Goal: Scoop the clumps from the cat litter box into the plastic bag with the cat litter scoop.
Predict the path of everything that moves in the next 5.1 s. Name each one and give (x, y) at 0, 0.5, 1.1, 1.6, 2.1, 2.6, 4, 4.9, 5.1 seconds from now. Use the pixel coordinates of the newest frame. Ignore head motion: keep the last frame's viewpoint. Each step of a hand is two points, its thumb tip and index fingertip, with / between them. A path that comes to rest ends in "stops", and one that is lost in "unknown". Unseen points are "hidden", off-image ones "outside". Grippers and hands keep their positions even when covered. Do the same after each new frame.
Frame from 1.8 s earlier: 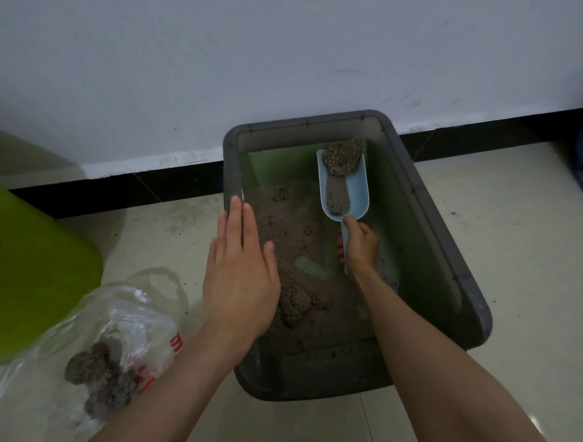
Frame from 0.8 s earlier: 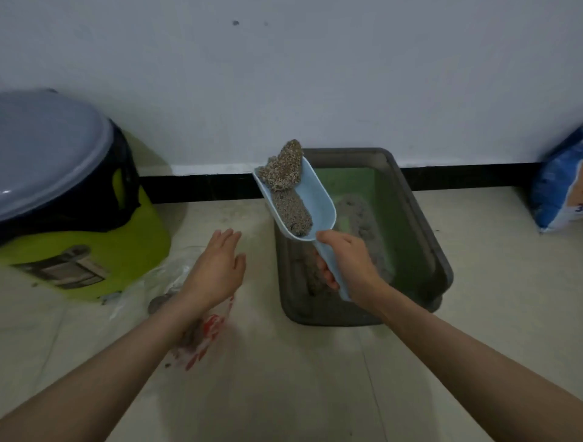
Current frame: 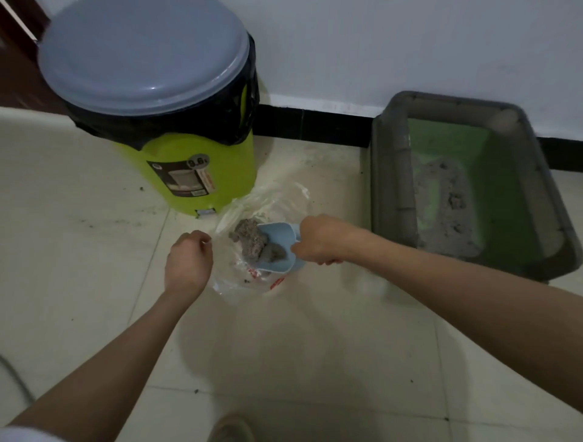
light blue litter scoop: (276, 248) (317, 207) (491, 213) (482, 239) (447, 230) (429, 231) (432, 204) (426, 171) (343, 206)
clear plastic bag with red print: (260, 244) (260, 232) stops
left hand: (204, 242)/(206, 242) (229, 231)/(225, 219) (432, 192)/(415, 160) (426, 184)/(412, 156) (428, 184)/(414, 156) (429, 185)/(414, 156) (432, 184)/(418, 155) (320, 212)/(315, 181) (235, 254)/(226, 221)
right hand: (296, 243)/(311, 250) (339, 208)/(361, 225) (508, 220)/(518, 246) (501, 236)/(515, 246) (462, 227)/(486, 239) (444, 235)/(462, 246) (455, 218)/(441, 227) (451, 198)/(449, 220) (375, 231)/(375, 251)

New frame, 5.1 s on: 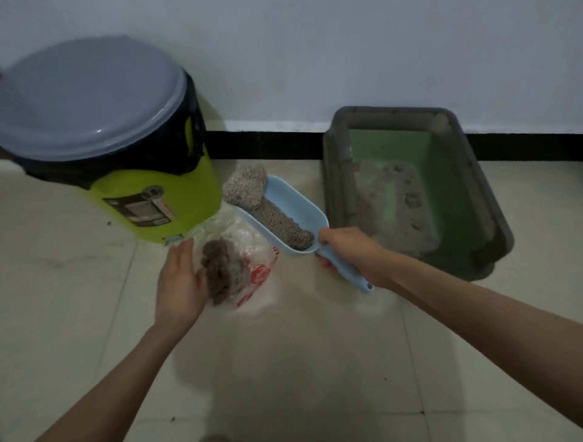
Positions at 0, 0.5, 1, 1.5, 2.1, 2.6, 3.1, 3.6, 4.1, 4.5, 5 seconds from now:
light blue litter scoop: (287, 219) (239, 254) (240, 239) (387, 166) (405, 204) (398, 204) (398, 184) (391, 181) (384, 179) (378, 179) (367, 170)
clear plastic bag with red print: (230, 258) (226, 263) (226, 264) (221, 247) stops
left hand: (198, 275)/(188, 245) (168, 272)/(172, 272) (166, 269)/(172, 271) (312, 223)/(307, 202) (370, 180)/(354, 154) stops
right hand: (320, 239)/(319, 257) (261, 247)/(268, 257) (256, 225)/(264, 223) (410, 181)/(400, 201) (415, 215)/(410, 226) (409, 219)/(400, 223) (409, 196)/(412, 203) (401, 193)/(402, 199) (391, 193)/(386, 201) (388, 192)/(380, 198) (374, 183)/(366, 190)

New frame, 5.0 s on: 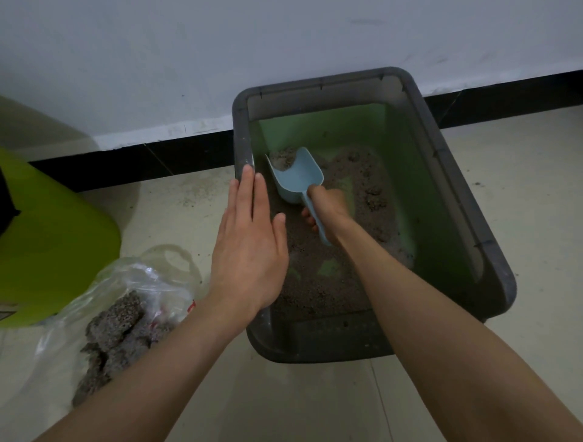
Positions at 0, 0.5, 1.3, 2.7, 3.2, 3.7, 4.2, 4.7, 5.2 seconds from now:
light blue litter scoop: (298, 177) (293, 166) (362, 192) (367, 225) (367, 228) (370, 189) (363, 171) (356, 165) (257, 198)
left hand: (280, 208)/(252, 167) (279, 208)/(252, 165) (279, 210)/(253, 169) (277, 209)/(252, 171) (278, 209)/(254, 171) (278, 207)/(254, 167) (279, 208)/(256, 166) (276, 207)/(253, 166) (171, 270)/(165, 225)
right hand: (310, 194)/(302, 204) (305, 194)/(303, 204) (362, 206)/(355, 220) (352, 241)/(338, 247) (353, 240)/(338, 247) (366, 205)/(358, 215) (360, 191)/(354, 199) (362, 200)/(356, 204) (293, 263)/(283, 279)

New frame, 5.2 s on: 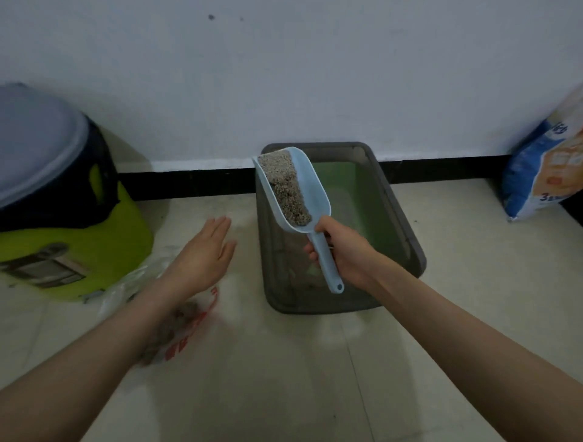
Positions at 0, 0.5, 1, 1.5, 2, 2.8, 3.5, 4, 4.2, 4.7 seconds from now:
light blue litter scoop: (297, 195) (170, 313) (129, 321) (222, 232) (372, 261) (361, 243) (358, 239) (353, 225) (350, 216) (343, 207)
clear plastic bag with red print: (162, 308) (153, 316) (148, 319) (161, 301) stops
left hand: (233, 239)/(226, 215) (96, 356)/(70, 339) (63, 349)/(75, 363) (145, 311)/(138, 285) (298, 240)/(282, 212) (293, 233)/(283, 206) (293, 232)/(283, 205) (293, 232)/(283, 205) (294, 232)/(284, 204) (293, 231)/(279, 202)
right hand: (312, 230)/(306, 238) (199, 315)/(203, 334) (150, 301)/(157, 300) (255, 237)/(261, 261) (378, 265)/(373, 263) (363, 253)/(353, 255) (359, 253)/(351, 245) (355, 242)/(346, 237) (351, 233)/(343, 229) (342, 226)/(336, 224)

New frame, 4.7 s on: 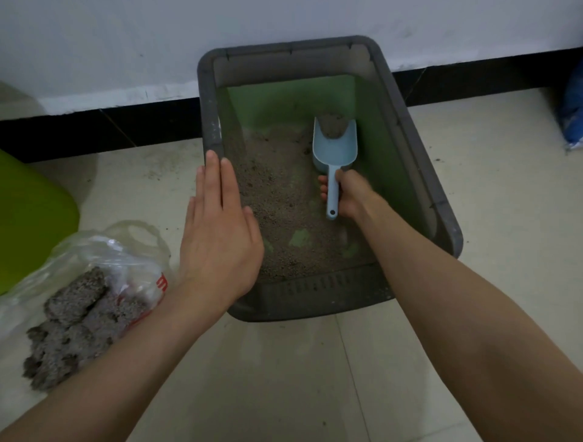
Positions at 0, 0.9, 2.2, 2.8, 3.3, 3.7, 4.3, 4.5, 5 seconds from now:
light blue litter scoop: (334, 149) (322, 161) (318, 179) (308, 151) (309, 143) (309, 147) (309, 157) (308, 148) (312, 138)
right hand: (333, 177)/(326, 174) (327, 190)/(317, 192) (324, 206)/(317, 205) (312, 177)/(305, 179) (313, 179)/(304, 177) (315, 182)/(306, 179) (317, 184)/(305, 187) (314, 176)/(306, 177) (316, 175)/(307, 173)

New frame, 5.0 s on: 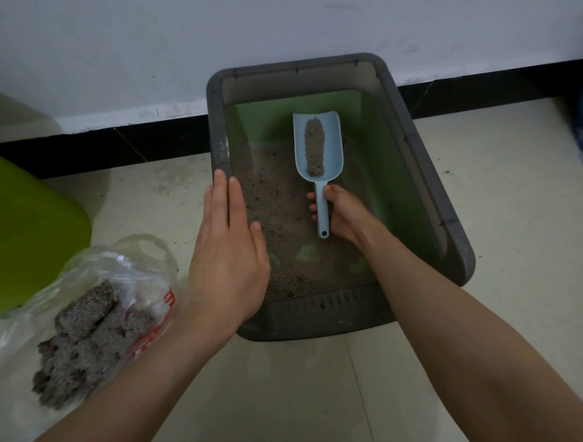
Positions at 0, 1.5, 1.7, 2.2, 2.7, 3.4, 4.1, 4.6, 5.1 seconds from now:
light blue litter scoop: (319, 152) (280, 193) (281, 194) (280, 188) (290, 167) (242, 160) (33, 375) (87, 227) (326, 248)
left hand: (256, 216)/(229, 170) (247, 226)/(228, 168) (247, 227)/(230, 169) (250, 224)/(230, 169) (251, 223)/(230, 168) (184, 266)/(183, 217) outside (26, 354)/(47, 327) (247, 217)/(221, 178)
right hand: (323, 190)/(314, 187) (311, 181)/(319, 192) (314, 185)/(325, 203) (314, 188)/(318, 205) (325, 179)/(315, 195) (275, 197)/(287, 232) (58, 362)/(71, 337) (165, 258)/(170, 300) (344, 228)/(377, 242)

